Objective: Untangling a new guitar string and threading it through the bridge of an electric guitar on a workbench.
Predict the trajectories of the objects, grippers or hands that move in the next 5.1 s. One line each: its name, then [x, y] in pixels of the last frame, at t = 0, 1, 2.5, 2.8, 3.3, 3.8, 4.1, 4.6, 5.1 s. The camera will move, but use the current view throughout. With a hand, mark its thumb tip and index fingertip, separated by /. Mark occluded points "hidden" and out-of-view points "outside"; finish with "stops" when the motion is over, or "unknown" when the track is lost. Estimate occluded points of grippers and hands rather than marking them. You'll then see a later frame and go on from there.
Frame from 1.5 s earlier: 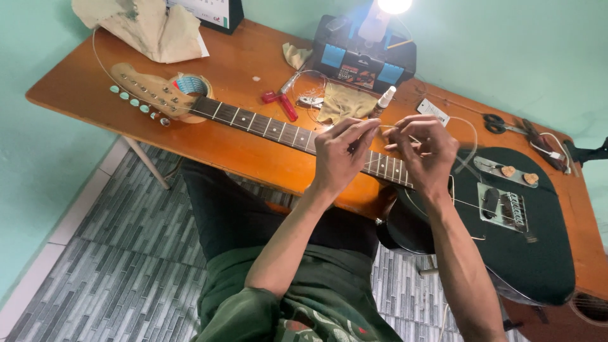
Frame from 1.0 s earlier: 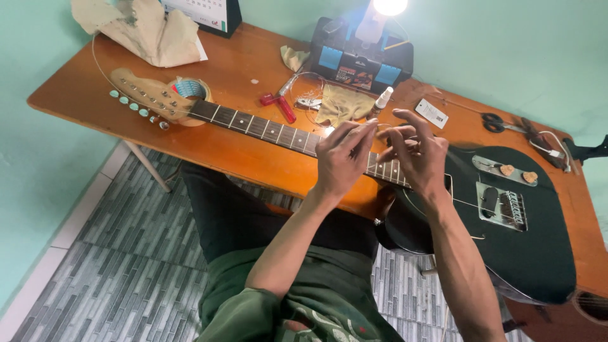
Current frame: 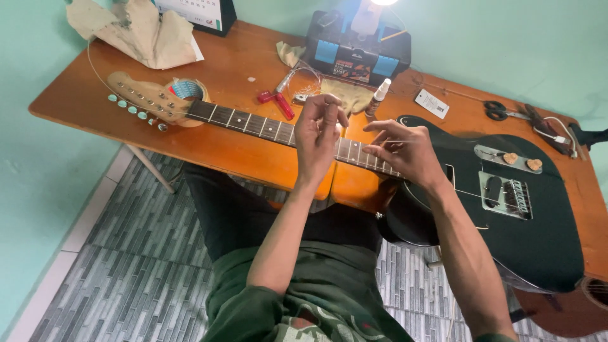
thin metal guitar string: [369, 144] [371, 144] [390, 123] [393, 123] [385, 106] [373, 149] [383, 111] [362, 125] [375, 151]
left hand: [334, 107]/[339, 105] [365, 151]/[368, 145] [380, 129]/[390, 130] [381, 130]/[390, 135] [353, 118]/[362, 122] [363, 140]/[366, 156] [357, 126]/[364, 143] [313, 100]/[320, 114] [354, 111]/[357, 128]
right hand: [367, 151]/[365, 130] [382, 153]/[373, 145] [379, 131]/[387, 107] [386, 123]/[382, 123] [399, 123]/[408, 94] [375, 149]/[361, 134] [406, 116]/[395, 125] [386, 133]/[378, 131] [375, 152]/[390, 120]

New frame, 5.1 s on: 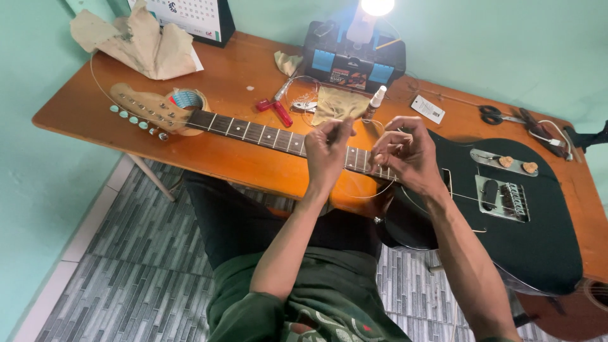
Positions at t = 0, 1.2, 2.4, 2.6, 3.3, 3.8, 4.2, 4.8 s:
thin metal guitar string: [372, 157] [340, 183] [356, 183] [358, 178] [371, 122] [367, 134] [357, 150] [367, 138]
left hand: [351, 118]/[354, 135] [289, 104]/[301, 118] [318, 111]/[331, 125] [334, 113]/[345, 128] [339, 121]/[340, 138] [331, 117]/[335, 135] [339, 119]/[343, 140] [358, 135]/[360, 151]
right hand: [372, 157]/[386, 126] [377, 150]/[371, 143] [360, 159]/[354, 155] [371, 155]/[387, 132] [445, 133]/[493, 99] [391, 147]/[384, 148] [384, 160]/[366, 170] [382, 139]/[374, 140]

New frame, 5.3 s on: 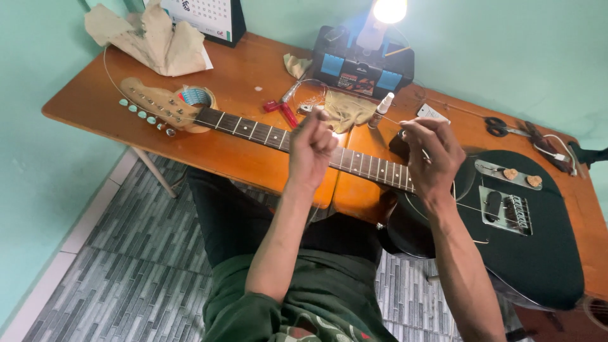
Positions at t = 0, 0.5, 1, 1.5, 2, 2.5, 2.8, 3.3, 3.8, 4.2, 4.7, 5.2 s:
thin metal guitar string: [385, 118] [372, 141] [372, 130] [368, 95] [358, 135] [378, 137] [378, 147] [383, 137] [369, 131] [359, 115] [371, 146] [378, 142]
left hand: [313, 114]/[326, 120] [328, 119]/[344, 126] [347, 125]/[359, 130] [294, 108]/[311, 115] [326, 118]/[335, 130] [346, 123]/[359, 133] [341, 121]/[354, 127] [349, 123]/[362, 132] [332, 123]/[341, 126] [301, 114]/[312, 120] [353, 133]/[370, 147] [354, 147]/[380, 142]
right hand: [412, 127]/[403, 126] [386, 142]/[385, 134] [388, 160]/[381, 145] [471, 141]/[462, 146] [412, 156]/[365, 167] [388, 148]/[378, 138] [376, 153]/[358, 149] [379, 159]/[376, 145] [413, 179]/[396, 176] [482, 146]/[474, 129] [370, 173]/[366, 145] [399, 146]/[400, 126]

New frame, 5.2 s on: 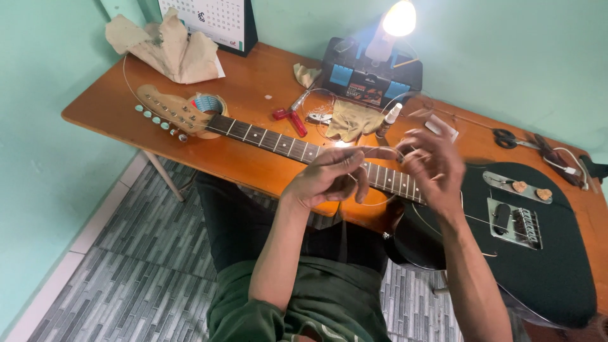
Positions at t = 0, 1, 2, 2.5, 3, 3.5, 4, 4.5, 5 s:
thin metal guitar string: [385, 152] [392, 153] [400, 154] [395, 146] [429, 118] [447, 199] [381, 190] [400, 193] [379, 188]
left hand: [361, 157]/[386, 152] [364, 162]/[376, 174] [370, 181]/[384, 160] [362, 155]/[363, 125] [351, 144]/[360, 156] [301, 143]/[315, 139] [214, 131]/[209, 124] [417, 219]/[432, 201] [404, 188]/[415, 193]
right hand: [406, 157]/[406, 136] [403, 154]/[400, 151] [416, 166]/[405, 142] [421, 175]/[410, 135] [463, 160]/[468, 150] outside [559, 234]/[508, 219] [450, 202]/[437, 159] [413, 197]/[418, 194]

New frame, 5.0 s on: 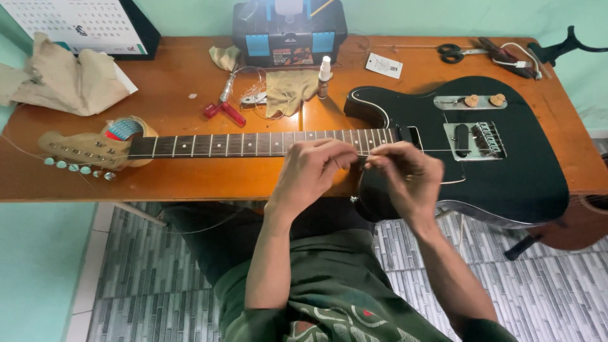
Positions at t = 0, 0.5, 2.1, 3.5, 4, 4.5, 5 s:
thin metal guitar string: [328, 160] [279, 149] [371, 105] [441, 161] [493, 175] [497, 184] [495, 166]
left hand: [351, 152]/[363, 154] [259, 149]/[258, 145] [304, 148]/[329, 135] [363, 195]/[375, 193] [395, 187]/[401, 186] [570, 304]/[573, 275] [462, 203]/[487, 201]
right hand: [365, 157]/[369, 152] [527, 136]/[523, 122] [512, 70]/[527, 7] [538, 128]/[499, 123] [549, 152]/[537, 151] [555, 184]/[536, 174] [562, 158]/[524, 140]

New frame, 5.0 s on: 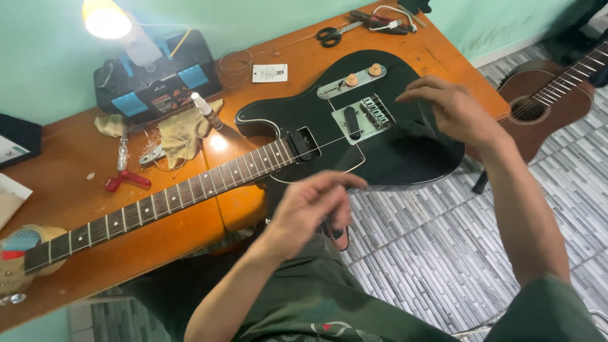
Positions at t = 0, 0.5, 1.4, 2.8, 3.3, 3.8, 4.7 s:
thin metal guitar string: [389, 133] [312, 105] [312, 80] [307, 90] stops
left hand: [342, 194]/[362, 184] [293, 127]/[324, 112] [290, 103]/[321, 92] [321, 71]/[318, 75] [318, 73]/[317, 77] [319, 76]/[315, 79] [316, 77]/[313, 81]
right hand: [439, 104]/[401, 101] [428, 94]/[406, 94] [432, 95]/[407, 97] [428, 98]/[409, 104] [435, 99]/[413, 104] stops

